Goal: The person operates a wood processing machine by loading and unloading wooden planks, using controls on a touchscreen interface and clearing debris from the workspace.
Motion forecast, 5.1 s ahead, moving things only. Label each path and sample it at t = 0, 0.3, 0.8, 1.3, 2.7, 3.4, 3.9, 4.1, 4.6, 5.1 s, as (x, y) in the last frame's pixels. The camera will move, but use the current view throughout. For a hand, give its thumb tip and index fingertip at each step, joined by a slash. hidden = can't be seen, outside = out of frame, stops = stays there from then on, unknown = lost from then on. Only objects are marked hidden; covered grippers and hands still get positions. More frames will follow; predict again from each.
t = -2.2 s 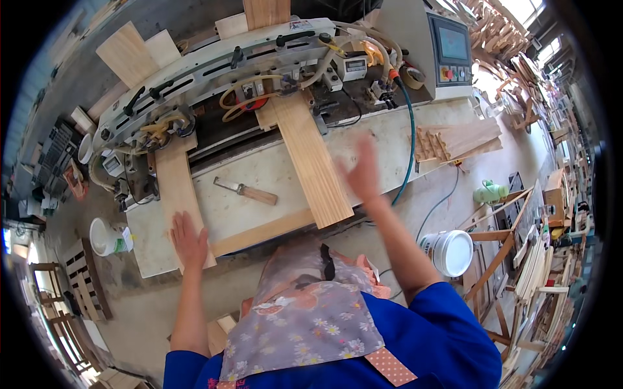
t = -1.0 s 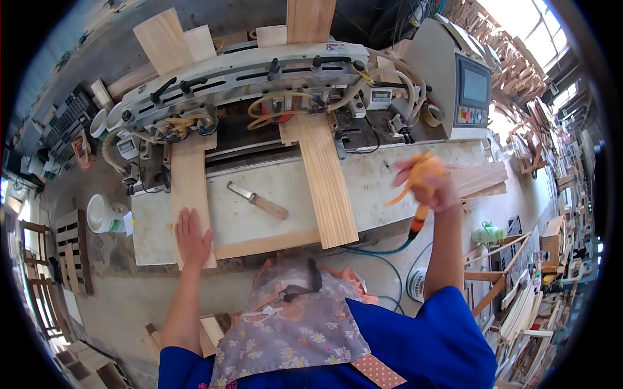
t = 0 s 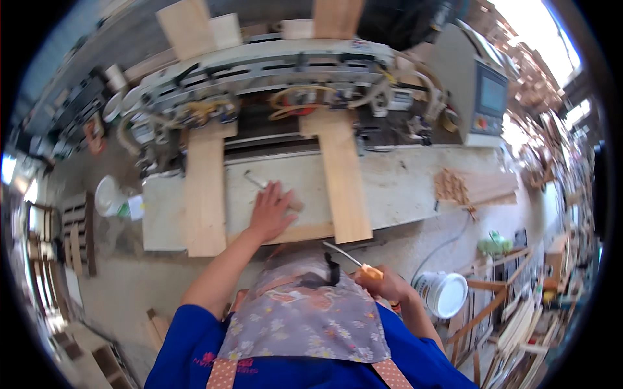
orange air blow gun: (371, 274) (410, 234) (379, 265) (418, 217) (372, 276) (341, 263) (383, 261) (411, 263) (457, 229) (464, 74)
left hand: (291, 215)/(289, 189) (290, 218)/(288, 193) (228, 196)/(210, 173) (226, 196)/(208, 173) (223, 192)/(207, 171) (222, 193)/(206, 172) (221, 193)/(206, 172) (220, 194)/(205, 173) (220, 196)/(206, 174) (221, 200)/(206, 176)
right hand: (360, 281)/(363, 284) (397, 234)/(397, 244) (368, 277)/(364, 279) (408, 217)/(404, 224) (363, 277)/(365, 286) (333, 269)/(340, 272) (374, 261)/(375, 271) (402, 259)/(399, 268) (450, 228)/(441, 231) (463, 69)/(459, 76)

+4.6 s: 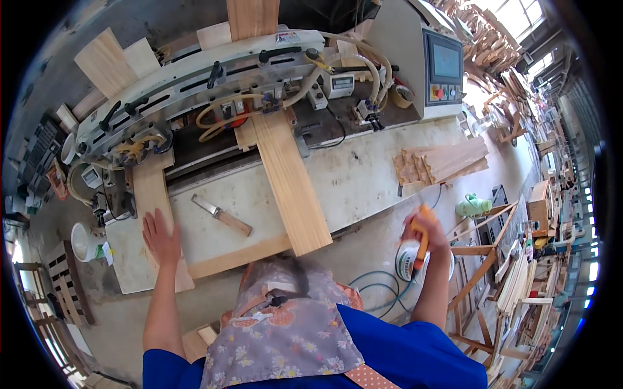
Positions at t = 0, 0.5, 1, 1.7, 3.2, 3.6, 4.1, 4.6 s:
orange air blow gun: (423, 220) (412, 56) (365, 78) stops
left hand: (175, 227)/(156, 209) (177, 232)/(156, 212) (179, 230)/(158, 210) (185, 224)/(162, 207) (186, 232)/(161, 215) (187, 230)/(162, 213) (149, 235)/(140, 230) (93, 231)/(100, 230)
right hand: (418, 216)/(408, 220) (407, 40)/(403, 48) (368, 40)/(376, 36) unknown

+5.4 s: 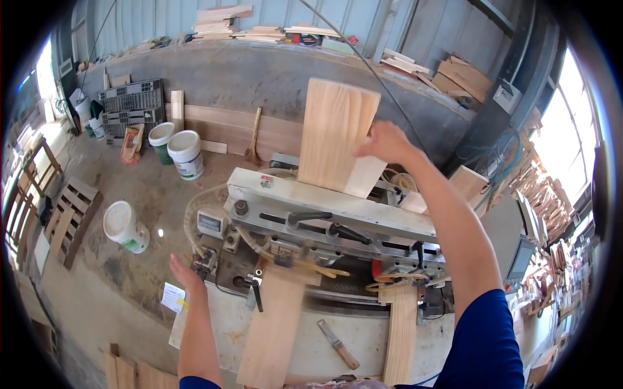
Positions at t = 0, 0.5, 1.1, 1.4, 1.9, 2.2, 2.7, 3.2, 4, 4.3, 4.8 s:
wide dovetailed wooden plank: (335, 134) (391, 140) (187, 230) (198, 248) (415, 320) (377, 324) (396, 338) (399, 346) (389, 352) (422, 356) (483, 359)
pale backing board: (366, 173) (424, 212) (334, 192) (328, 197) stops
long wooden plank: (273, 326) (273, 326) (273, 326) (273, 326) (273, 326) (273, 326) (273, 326) (274, 354) (410, 306) (453, 326) (503, 350)
left hand: (171, 255)/(173, 255) (322, 218)/(299, 165) (177, 273)/(176, 255) (197, 304)/(195, 286) (368, 359)/(381, 343) (353, 378)/(363, 372) (285, 342)/(259, 311) outside/(239, 380) (307, 377)/(326, 361) (390, 361)/(403, 356) (387, 374)/(382, 375)
right hand: (358, 156)/(372, 145) (446, 150)/(446, 131) (383, 185)/(379, 188) (376, 201)/(392, 187) (423, 338)/(411, 316) (382, 334)/(380, 329) (416, 344)/(411, 339) (426, 345)/(420, 338) (407, 350)/(396, 342) (437, 353)/(428, 341) (496, 362)/(496, 358)

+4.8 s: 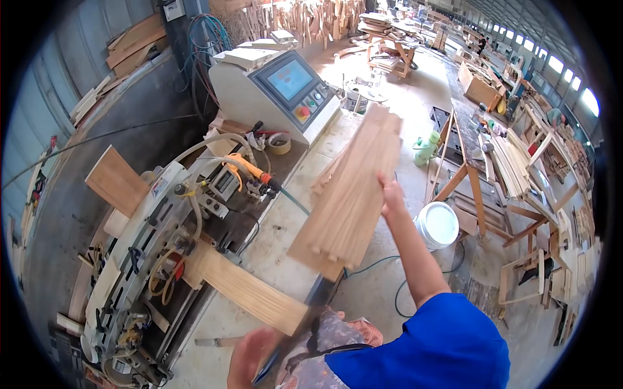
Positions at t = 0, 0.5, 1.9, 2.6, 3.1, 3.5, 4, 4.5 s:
wide dovetailed wooden plank: (352, 194) (367, 160) (343, 159) stops
long wooden plank: (362, 160) (374, 165) (338, 169) (338, 169) (338, 169) (338, 169) (338, 169) hidden
wide dovetailed wooden plank: (118, 181) (118, 181) (118, 181) (104, 175) (144, 235) (193, 253) (238, 254) (252, 236)
pale backing board: (116, 224) (116, 224) (117, 219) (115, 224) (104, 217) (139, 215) (146, 210) (140, 215)
left hand: (249, 337)/(264, 330) (246, 363)/(265, 350) (123, 219)/(111, 208) (113, 203)/(109, 201) (102, 222)/(95, 209) (103, 225)/(109, 230) (120, 226)/(105, 225) unknown
right hand: (377, 172)/(375, 167) (373, 155)/(387, 152) (260, 202)/(279, 190) (266, 197)/(270, 189) (155, 222)/(150, 219) (225, 283)/(217, 247) (265, 289)/(255, 256) (277, 287)/(267, 258)

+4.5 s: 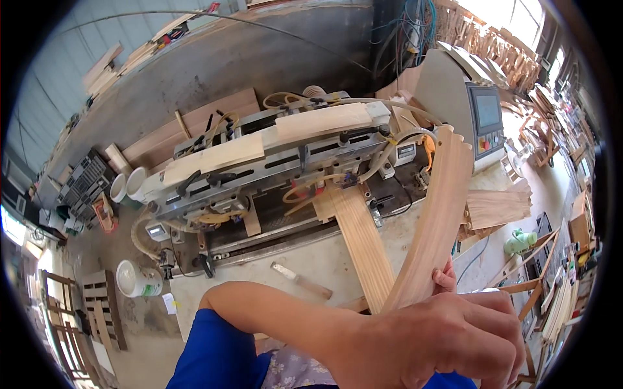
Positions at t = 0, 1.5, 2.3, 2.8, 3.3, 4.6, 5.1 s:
wide dovetailed wooden plank: (437, 219) (314, 297) (288, 289) (253, 310) (222, 360) (217, 319) (207, 314)
long wooden plank: (364, 248) (364, 248) (383, 274) (355, 286) (234, 321) (207, 296) (217, 292)
narrow wooden strip: (323, 206) (323, 206) (323, 206) (323, 206) (323, 206) (323, 206) (306, 205)
right hand: (435, 272)/(431, 243) (376, 258)/(392, 233) (413, 304)/(424, 287) (415, 288)/(428, 283) (263, 299)/(270, 291) (261, 282)/(258, 276) (316, 223)/(321, 204)

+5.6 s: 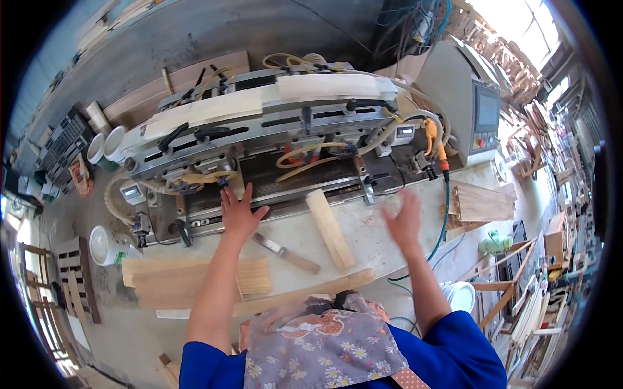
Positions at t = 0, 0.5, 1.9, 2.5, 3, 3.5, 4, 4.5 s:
orange air blow gun: (433, 134) (434, 133) (428, 193) (389, 54) (335, 64) (238, 71) (444, 86) (464, 117)
narrow wooden strip: (237, 185) (295, 227) (306, 234) stops
left hand: (266, 209)/(249, 183) (304, 273)/(290, 243) (245, 226)/(225, 201) (248, 209)/(227, 192) (249, 209)/(229, 195) (252, 209)/(232, 196) (247, 208)/(227, 192) (246, 215)/(232, 196)
right hand: (385, 208)/(400, 191) (441, 151)/(441, 159) (435, 210)/(418, 218) (385, 46)/(412, 73) (329, 61)/(361, 74) (234, 68)/(268, 79) (445, 81)/(461, 110) (464, 118)/(460, 125)

